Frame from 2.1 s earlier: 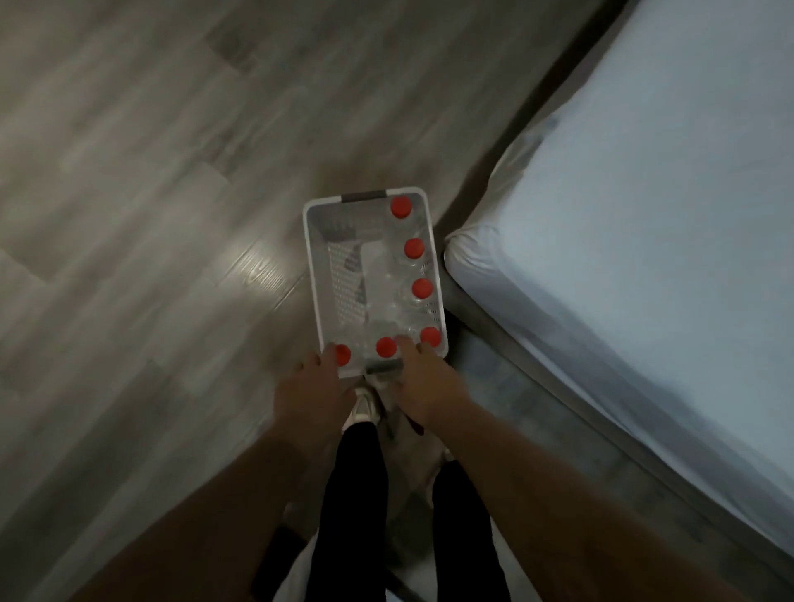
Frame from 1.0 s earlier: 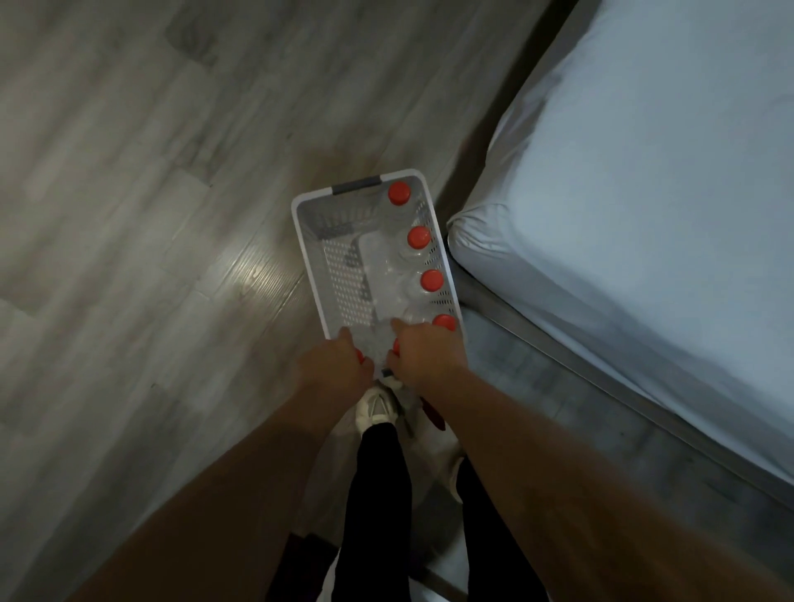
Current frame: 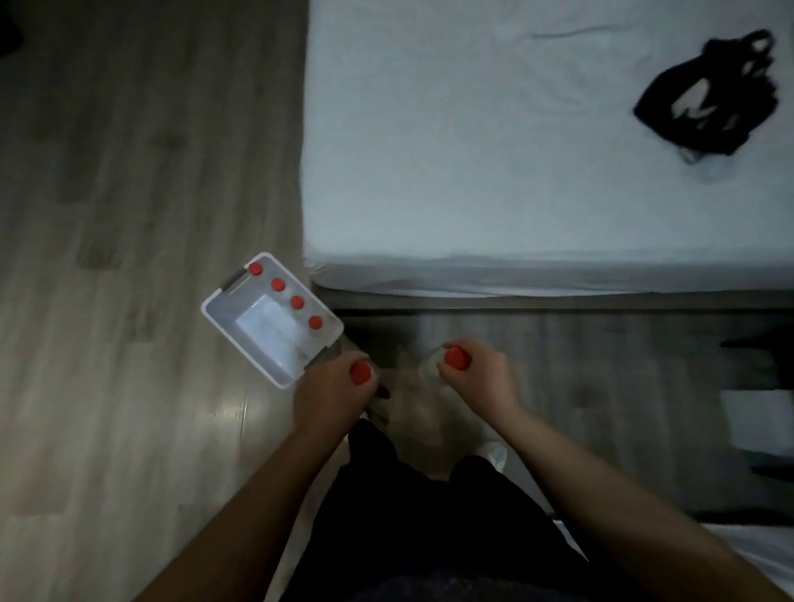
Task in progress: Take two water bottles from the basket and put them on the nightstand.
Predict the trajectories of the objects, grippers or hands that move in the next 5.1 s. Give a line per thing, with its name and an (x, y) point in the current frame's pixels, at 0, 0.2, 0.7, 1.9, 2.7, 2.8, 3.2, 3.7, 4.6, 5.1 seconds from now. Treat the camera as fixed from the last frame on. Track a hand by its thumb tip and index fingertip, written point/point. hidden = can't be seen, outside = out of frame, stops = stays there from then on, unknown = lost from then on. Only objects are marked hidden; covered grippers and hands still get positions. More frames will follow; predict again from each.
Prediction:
clear water bottle with red cap: (363, 374) (457, 373) (751, 414) outside outside outside outside outside outside outside
clear water bottle with red cap: (444, 364) (545, 386) outside outside outside outside outside outside outside outside
left hand: (375, 372)/(371, 358) (487, 379)/(479, 358) outside outside outside outside outside outside outside outside
right hand: (437, 365)/(440, 348) (561, 387)/(565, 371) outside outside outside outside outside outside outside outside

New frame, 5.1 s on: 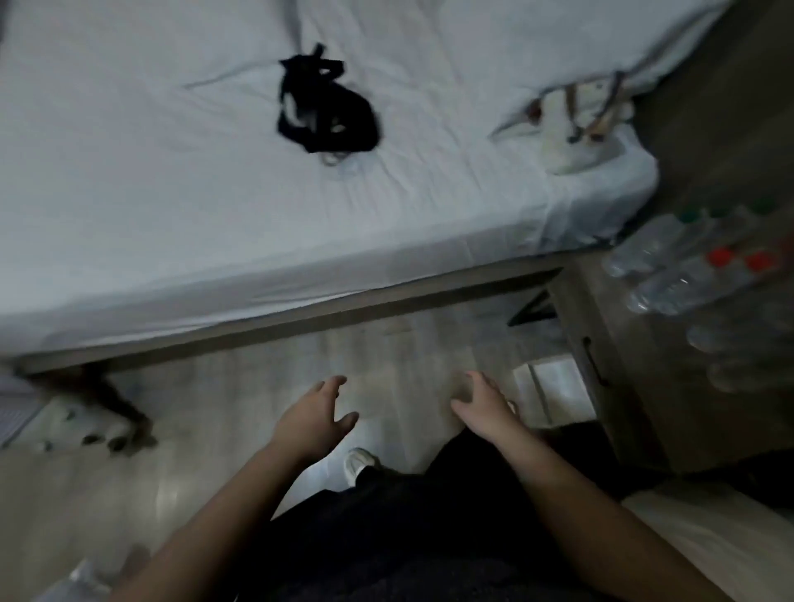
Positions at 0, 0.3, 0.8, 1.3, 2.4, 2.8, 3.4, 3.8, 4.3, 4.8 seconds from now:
clear water bottle with red cap: hidden outside outside outside outside outside outside outside outside (33, 457)
left hand: (359, 409)/(345, 373) (218, 434)/(197, 404) (28, 425)/(11, 411) outside outside outside outside outside outside outside
right hand: (452, 400)/(468, 371) (325, 369)/(335, 335) (159, 351)/(170, 324) outside outside outside outside outside outside (41, 430)/(41, 432)

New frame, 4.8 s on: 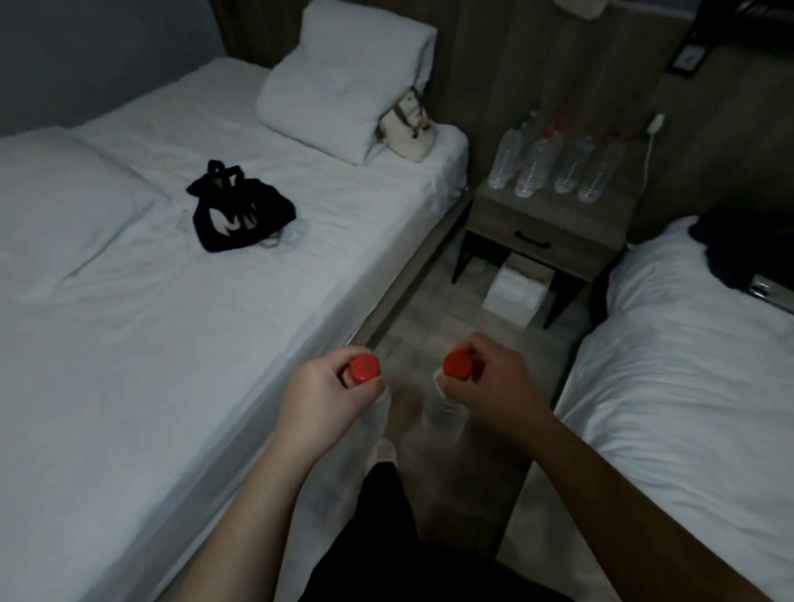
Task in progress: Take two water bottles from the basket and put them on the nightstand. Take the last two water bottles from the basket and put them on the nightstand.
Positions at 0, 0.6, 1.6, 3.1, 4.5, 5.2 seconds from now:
clear water bottle with red cap: (371, 397) (444, 229) (600, 156) (568, 173) stops
clear water bottle with red cap: (448, 400) (501, 241) (638, 165) (598, 180) stops
left hand: (385, 384)/(383, 367) (464, 213)/(459, 206) (626, 130)/(620, 127) (557, 201)/(540, 200) (319, 546)/(297, 549) outside
right hand: (437, 379)/(448, 366) (495, 220)/(511, 209) (645, 140)/(654, 135) (589, 201)/(590, 208) (333, 436)/(320, 430) outside

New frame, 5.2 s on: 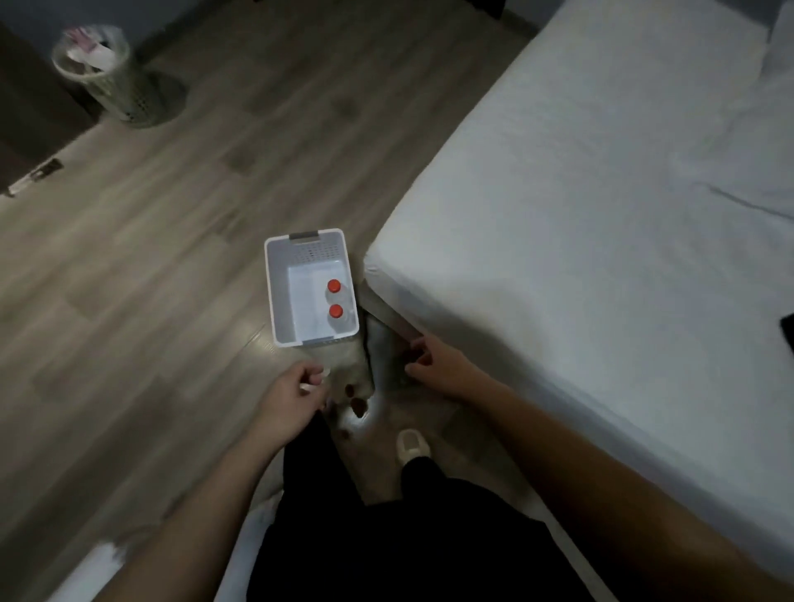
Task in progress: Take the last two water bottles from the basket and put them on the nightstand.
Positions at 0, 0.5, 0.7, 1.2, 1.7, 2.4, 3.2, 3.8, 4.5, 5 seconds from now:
clear water bottle with red cap: (335, 292) (335, 292) (335, 292) (335, 292) (333, 283) (380, 382) outside outside outside outside
clear water bottle with red cap: (337, 317) (337, 317) (337, 317) (335, 313) (341, 306) (424, 480) outside outside outside outside
left hand: (324, 387)/(324, 375) (283, 257)/(286, 251) (315, 274)/(323, 259) (337, 295)/(350, 281) (334, 287)/(345, 277) (379, 399)/(396, 383) outside outside outside outside
right hand: (406, 368)/(413, 347) (320, 306)/(330, 306) (320, 302)/(330, 297) (332, 306)/(344, 305) (337, 300)/(339, 307) (424, 472)/(436, 469) outside outside outside outside

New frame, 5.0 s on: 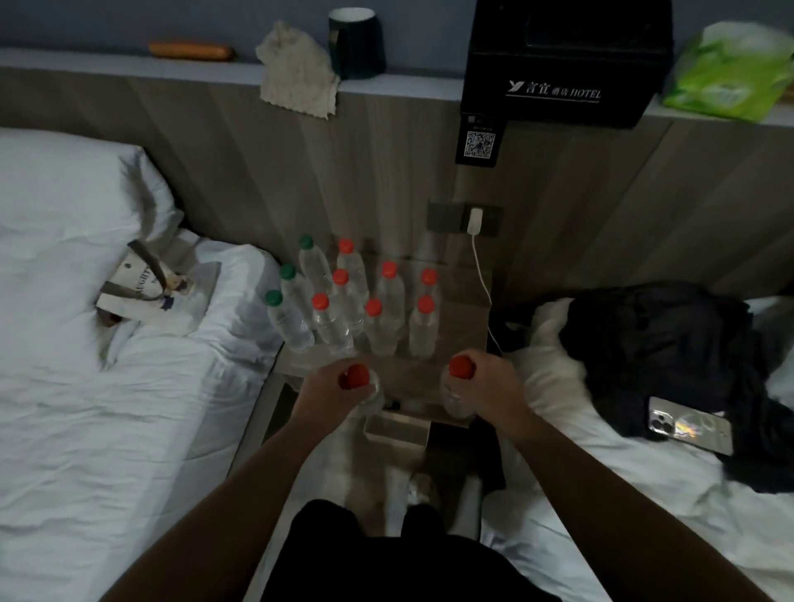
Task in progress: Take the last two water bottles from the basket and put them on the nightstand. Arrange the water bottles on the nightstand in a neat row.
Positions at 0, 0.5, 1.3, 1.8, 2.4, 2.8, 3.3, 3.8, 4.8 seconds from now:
clear water bottle with red cap: (365, 390) (395, 355) (402, 343) stops
clear water bottle with red cap: (457, 386) (456, 356) (450, 346) stops
clear water bottle with green cap: (315, 263) (315, 263) (315, 263) (315, 263) (315, 263) (313, 260) (315, 251) (318, 223) (328, 223)
clear water bottle with red cap: (351, 264) (351, 264) (351, 264) (351, 264) (351, 264) (341, 261) (342, 255) (346, 229) (346, 227)
left hand: (374, 391)/(368, 368) (405, 352)/(402, 336) (408, 332)/(406, 319) (363, 332)/(360, 310) (283, 241)/(279, 220) (308, 241)/(307, 231) (313, 232)/(304, 236) (312, 208)/(309, 213) (325, 210)/(322, 205)
right hand: (443, 375)/(451, 367) (449, 341)/(455, 340) (445, 331)/(450, 329) (437, 317)/(455, 292) (334, 245)/(349, 226) (333, 252)/(348, 237) (335, 235)/(344, 239) (338, 209)/(348, 213) (340, 209)/(347, 209)

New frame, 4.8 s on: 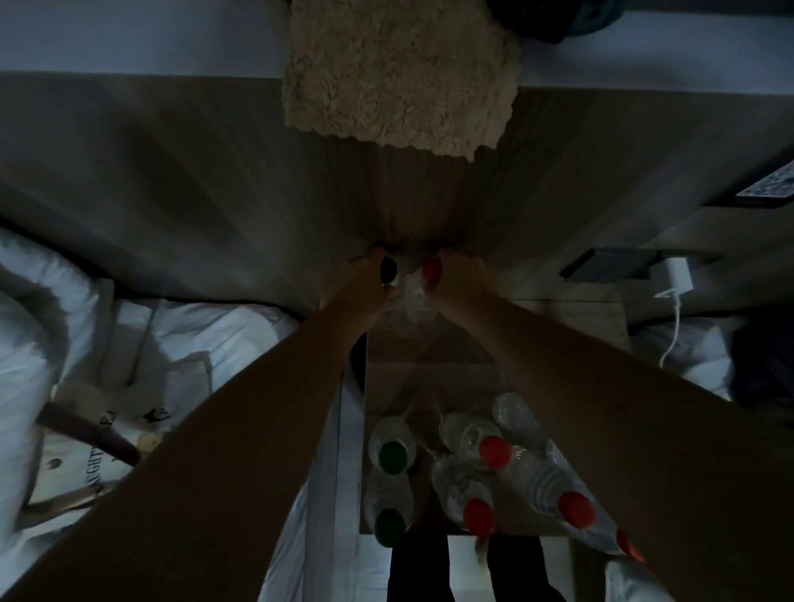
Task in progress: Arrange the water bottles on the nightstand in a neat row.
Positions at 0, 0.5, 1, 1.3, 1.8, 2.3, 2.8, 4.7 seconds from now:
clear water bottle with red cap: (519, 420) (519, 420) (519, 420) (519, 420) (536, 417) (539, 416) (533, 352) (511, 290)
clear water bottle with red cap: (474, 441) (474, 441) (474, 441) (481, 442) (494, 441) (485, 435) (499, 340) (467, 284)
left hand: (399, 281)/(382, 264) (426, 340)/(408, 329) (532, 458)/(493, 429) (519, 467)/(499, 426) (525, 457)/(503, 438) (503, 441)/(493, 448) (522, 338)/(505, 323) (434, 316)/(382, 299)
right hand: (428, 278)/(433, 272) (505, 325)/(505, 327) (596, 442)/(586, 395) (588, 470)/(572, 407) (579, 429)/(569, 418) (560, 431)/(559, 410) (544, 359)/(554, 356) (452, 317)/(504, 308)

